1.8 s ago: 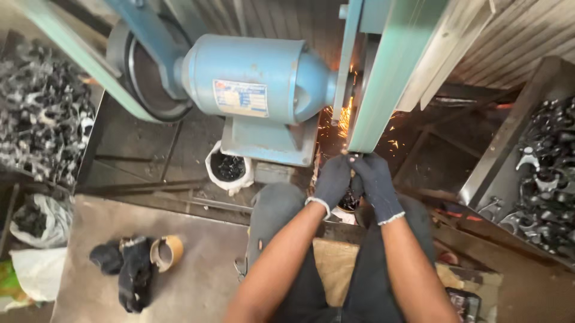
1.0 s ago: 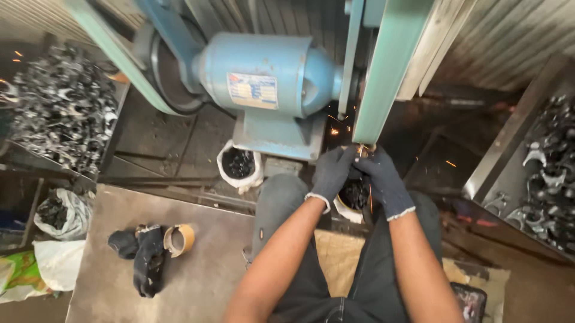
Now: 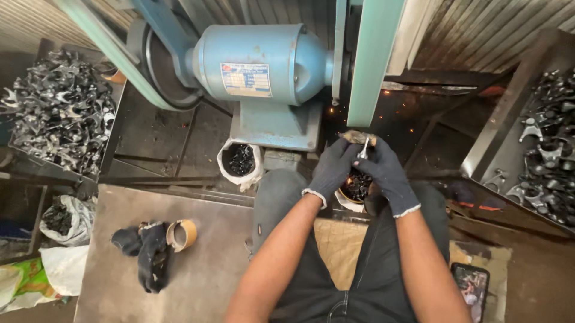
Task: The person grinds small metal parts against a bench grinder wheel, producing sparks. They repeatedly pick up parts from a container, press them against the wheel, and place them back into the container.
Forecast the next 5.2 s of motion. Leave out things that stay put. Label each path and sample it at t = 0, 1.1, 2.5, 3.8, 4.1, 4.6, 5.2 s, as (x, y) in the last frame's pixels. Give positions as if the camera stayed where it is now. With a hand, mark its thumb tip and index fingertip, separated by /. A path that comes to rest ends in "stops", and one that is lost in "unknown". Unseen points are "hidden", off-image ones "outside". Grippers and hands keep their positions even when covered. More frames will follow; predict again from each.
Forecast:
small forked metal part: hidden hidden (362, 153) (378, 164) (360, 146) (382, 152) (354, 141)
left hand: (355, 147)/(354, 144) (356, 175)/(352, 167) (353, 162)/(344, 162) (368, 167)/(370, 162) (352, 144)/(349, 140) (373, 157)/(359, 162) (348, 138)/(353, 139)
right hand: (357, 161)/(359, 139) (425, 157)/(432, 149) (370, 164)/(365, 161) (379, 171)/(386, 169) (365, 153)/(361, 147) (384, 158)/(387, 147) (360, 144)/(358, 148)

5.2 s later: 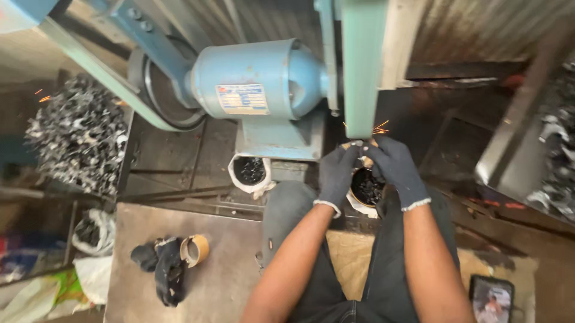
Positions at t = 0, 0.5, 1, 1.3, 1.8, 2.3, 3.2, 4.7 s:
small forked metal part: (361, 146) (374, 146) (376, 161) (374, 173) (371, 178) (356, 147) (381, 145) (372, 154)
left hand: (354, 145)/(360, 145) (367, 143)/(366, 151) (368, 168)/(371, 160) (370, 179)/(368, 168) (362, 186)/(356, 175) (347, 152)/(343, 156) (376, 146)/(371, 155) (359, 161)/(363, 163)
right hand: (368, 149)/(367, 153) (379, 149)/(378, 152) (379, 169)/(388, 168) (380, 181)/(378, 174) (376, 180)/(371, 174) (361, 152)/(360, 154) (390, 143)/(386, 142) (367, 170)/(359, 152)

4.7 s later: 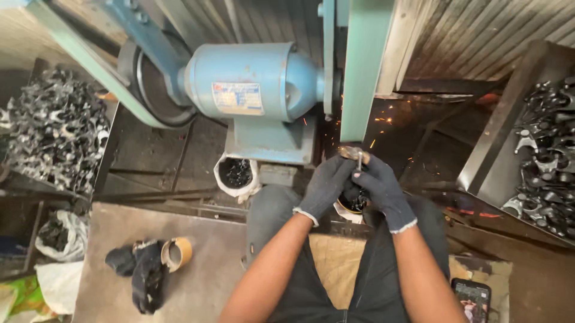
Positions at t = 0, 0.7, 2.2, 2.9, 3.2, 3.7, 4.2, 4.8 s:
small forked metal part: (359, 159) (354, 165) (371, 138) hidden hidden hidden hidden hidden
small forked metal part: hidden hidden hidden hidden hidden (374, 200) (366, 174) (353, 154)
left hand: (347, 165)/(350, 168) (350, 163)/(350, 170) (364, 165)/(372, 152) (381, 200)/(373, 199) (378, 212)/(387, 194) (371, 211)/(369, 197) (360, 190)/(354, 175) (349, 155)/(345, 160)
right hand: (355, 175)/(347, 156) (353, 183)/(350, 158) (376, 140)/(377, 130) (499, 158)/(511, 151) (427, 194)/(436, 179) (383, 207)/(387, 198) (376, 189)/(366, 186) (361, 159)/(359, 160)

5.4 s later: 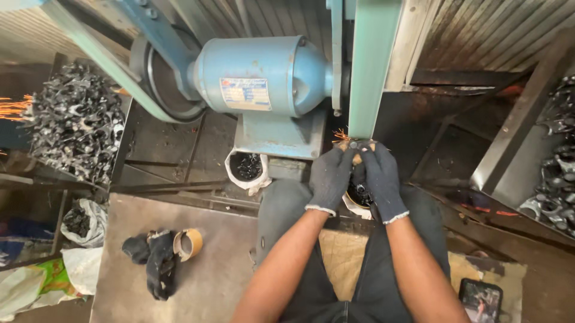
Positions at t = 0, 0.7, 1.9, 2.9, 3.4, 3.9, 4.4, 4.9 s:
small forked metal part: (361, 145) (369, 163) (365, 157) (355, 147) (369, 146) (359, 185) (366, 196) (355, 148)
left hand: (352, 149)/(348, 155) (365, 162)/(354, 166) (361, 163)/(362, 151) (349, 147)/(345, 152) (363, 149)/(359, 158) (358, 169)/(356, 163) (359, 188)/(363, 187) (354, 151)/(358, 156)
right hand: (364, 152)/(358, 149) (375, 170)/(382, 167) (366, 168)/(375, 170) (362, 147)/(364, 149) (377, 145)/(375, 144) (364, 180)/(372, 169) (363, 215)/(364, 185) (358, 151)/(353, 148)

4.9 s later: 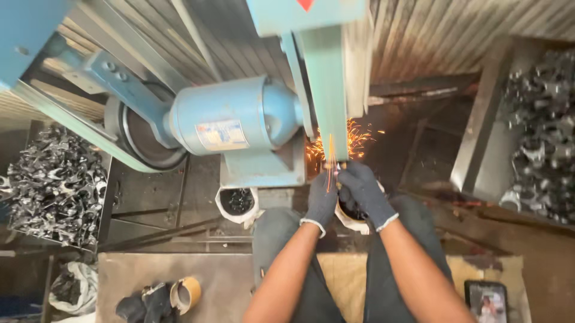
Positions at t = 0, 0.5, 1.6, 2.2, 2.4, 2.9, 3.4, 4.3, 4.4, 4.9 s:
small forked metal part: (336, 168) (345, 179) (341, 166) (355, 177) (361, 150) hidden hidden hidden hidden hidden
left hand: (336, 170)/(341, 174) (341, 182)/(338, 181) (336, 171)/(343, 170) (349, 180)/(345, 187) (348, 174)/(357, 169) (351, 193)/(346, 185) (382, 210)/(374, 204) (390, 251)/(394, 229) (385, 250)/(388, 226) (383, 255)/(386, 229)
right hand: (339, 170)/(334, 168) (344, 192)/(337, 172) (337, 171)/(334, 164) (360, 177)/(364, 158) (358, 151)/(359, 142) (440, 168)/(444, 159) (490, 178)/(506, 169) outside/(526, 319) outside/(528, 320) (519, 288)/(510, 276)

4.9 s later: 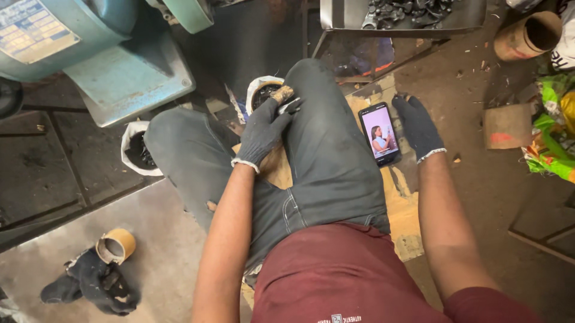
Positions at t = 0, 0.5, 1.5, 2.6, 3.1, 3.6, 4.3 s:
small forked metal part: (289, 106) (287, 106) (274, 101) (280, 100) (278, 104) (244, 62) (234, 37)
left hand: (287, 117)/(283, 95) (287, 116)/(283, 91) (270, 99)/(271, 78) (276, 109)/(269, 102) (275, 110)/(271, 120) (235, 84)/(230, 96) (224, 41)/(228, 46)
right hand: (397, 101)/(391, 99) (400, 104)/(395, 103) (278, 108)/(285, 96) (285, 103)/(284, 105) (284, 107)/(287, 102) (259, 74)/(258, 78) (242, 44)/(241, 39)

